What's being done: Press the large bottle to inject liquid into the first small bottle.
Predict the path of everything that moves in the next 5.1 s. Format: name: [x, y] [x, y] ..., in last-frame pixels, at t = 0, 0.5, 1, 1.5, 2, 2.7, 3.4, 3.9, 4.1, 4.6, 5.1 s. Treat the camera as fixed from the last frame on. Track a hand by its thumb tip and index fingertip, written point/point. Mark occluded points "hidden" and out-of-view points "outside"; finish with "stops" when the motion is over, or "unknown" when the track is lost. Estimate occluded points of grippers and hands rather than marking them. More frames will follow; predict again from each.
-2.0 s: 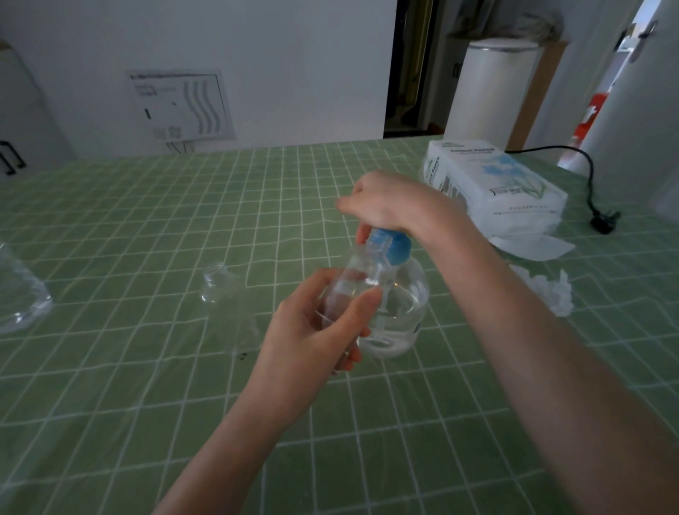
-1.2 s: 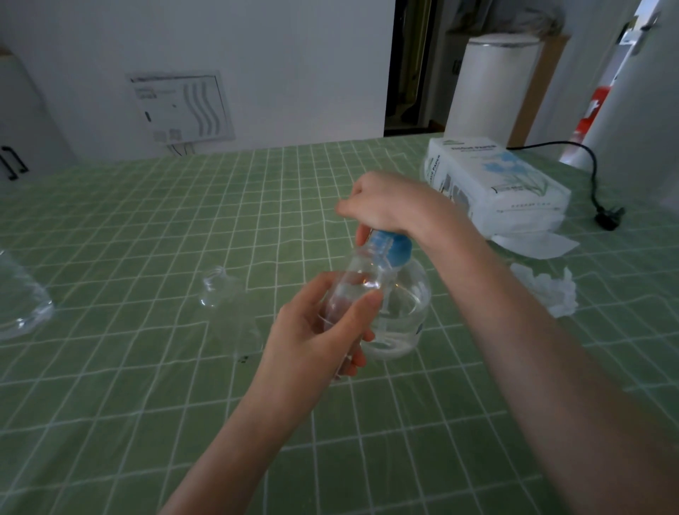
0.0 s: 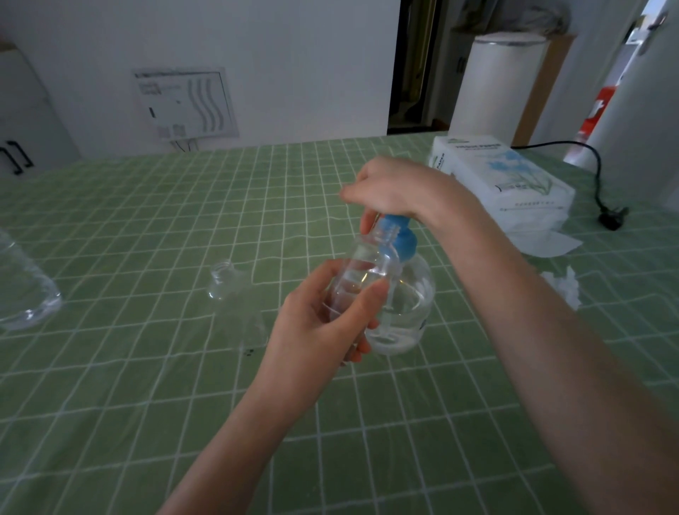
left hand: [392, 289]/[389, 272] [390, 293]/[387, 280] [388, 297]/[388, 287] [388, 293]/[388, 279] [387, 292]/[387, 281] [388, 291]/[384, 288] [386, 299]/[386, 289] [386, 294]/[386, 284] [388, 296]/[388, 288] [386, 293]/[387, 285] [390, 295]/[389, 281]

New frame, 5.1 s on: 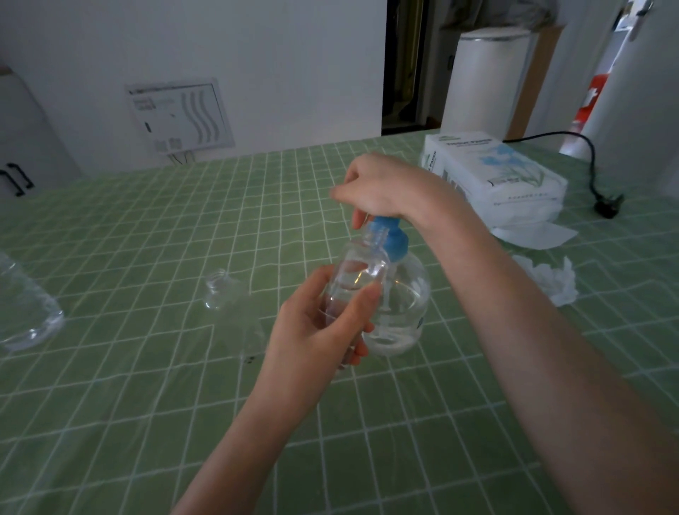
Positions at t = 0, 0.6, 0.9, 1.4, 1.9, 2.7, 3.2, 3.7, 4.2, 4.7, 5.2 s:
right hand: [333, 189]/[339, 198] [334, 194]/[339, 203] [335, 199]/[340, 208] [335, 188]/[339, 198] [333, 201]/[341, 207] [332, 197]/[343, 205] [333, 202]/[342, 211] [334, 193]/[342, 205] [334, 191]/[344, 203] [333, 203]/[344, 209] [334, 195]/[344, 206]

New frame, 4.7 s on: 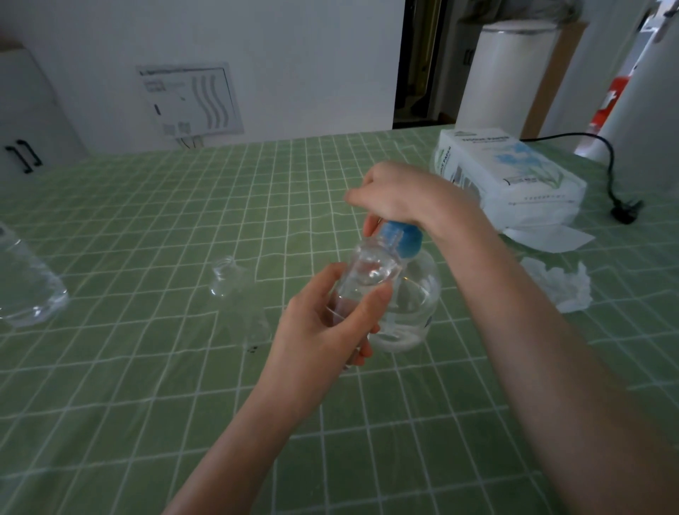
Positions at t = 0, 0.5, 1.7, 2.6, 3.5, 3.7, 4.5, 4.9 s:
right hand: [345, 194]/[355, 201] [347, 186]/[356, 198] [346, 174]/[355, 191] [343, 187]/[353, 200] [346, 196]/[353, 205] [344, 184]/[352, 193] [346, 184]/[351, 197] [346, 195]/[354, 201]

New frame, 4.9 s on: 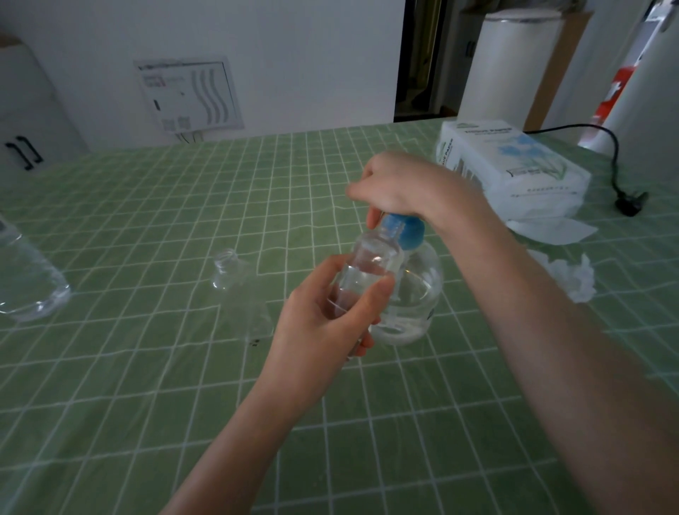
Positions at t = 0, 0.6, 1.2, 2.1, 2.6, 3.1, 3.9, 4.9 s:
small clear plastic bottle: [363, 279] [363, 280] [362, 277] [362, 278] [363, 275] [365, 272] [365, 273] [359, 265]
left hand: [390, 285]/[389, 274] [394, 286]/[391, 275] [394, 284]/[390, 272] [391, 287]/[390, 277] [394, 284]/[390, 273] [397, 285]/[392, 272] [401, 284]/[389, 268] [392, 282]/[372, 251]
right hand: [347, 187]/[355, 194] [353, 186]/[356, 194] [350, 184]/[355, 195] [351, 187]/[355, 196] [350, 174]/[353, 186] [350, 171]/[355, 183] [349, 173]/[355, 187] [354, 170]/[344, 185]

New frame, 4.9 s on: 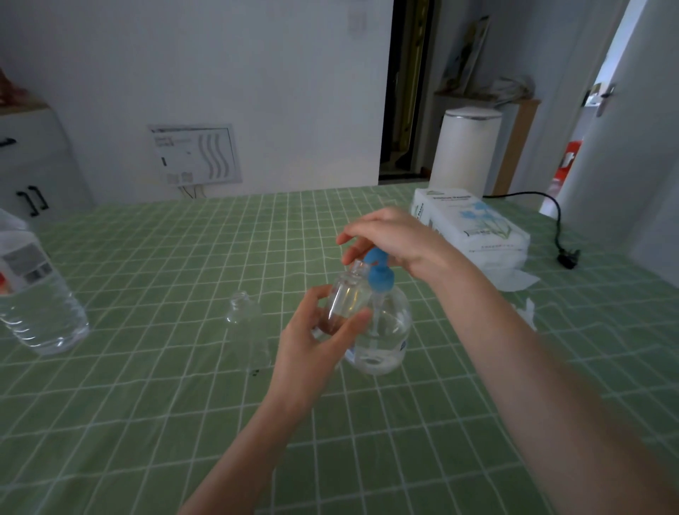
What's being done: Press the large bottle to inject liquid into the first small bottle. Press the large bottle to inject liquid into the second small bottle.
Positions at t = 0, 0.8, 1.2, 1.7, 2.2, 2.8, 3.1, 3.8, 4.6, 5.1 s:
small clear plastic bottle: [343, 304] [224, 357] [168, 355] stops
small clear plastic bottle: [248, 332] [248, 332] [248, 332] [248, 332] [248, 332] [257, 312] [329, 322] [340, 310] [338, 300] [343, 303]
left hand: [367, 316]/[353, 293] [243, 362]/[239, 328] [188, 349]/[174, 334] [201, 374]/[159, 346] [275, 358]/[215, 319] [275, 311]/[249, 289] [348, 327]/[338, 305] [369, 305]/[364, 294] [365, 299]/[368, 282] [366, 308]/[367, 289]
right hand: [340, 232]/[332, 243] [371, 236]/[366, 275] [369, 236]/[366, 272] [371, 238]/[366, 270] [371, 237]/[367, 272] [371, 236]/[366, 270] [369, 237]/[356, 269] [369, 238]/[371, 257] [329, 208]/[341, 242] [332, 225]/[340, 252]

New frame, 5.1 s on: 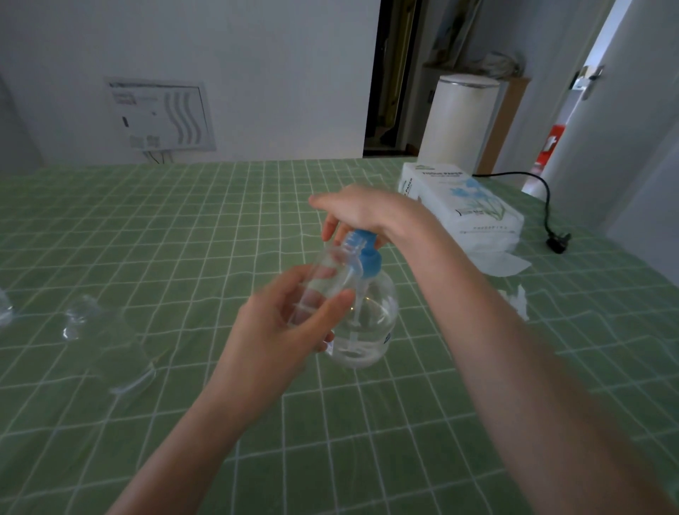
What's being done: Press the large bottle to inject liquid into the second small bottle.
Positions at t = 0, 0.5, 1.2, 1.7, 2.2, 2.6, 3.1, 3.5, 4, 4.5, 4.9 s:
small clear plastic bottle: [321, 292] [322, 296] [326, 300] [324, 303] [329, 298] [329, 297] [326, 304] [328, 299] [329, 297] [325, 306] [330, 294]
right hand: [310, 196]/[320, 229] [308, 200]/[320, 230] [324, 215]/[322, 224] [325, 224]/[322, 233] [323, 213]/[324, 222] [322, 212]/[323, 213] [322, 221]/[324, 227] [321, 212]/[325, 221] [322, 211]/[326, 216] [322, 222]/[328, 238] [322, 210]/[326, 226]

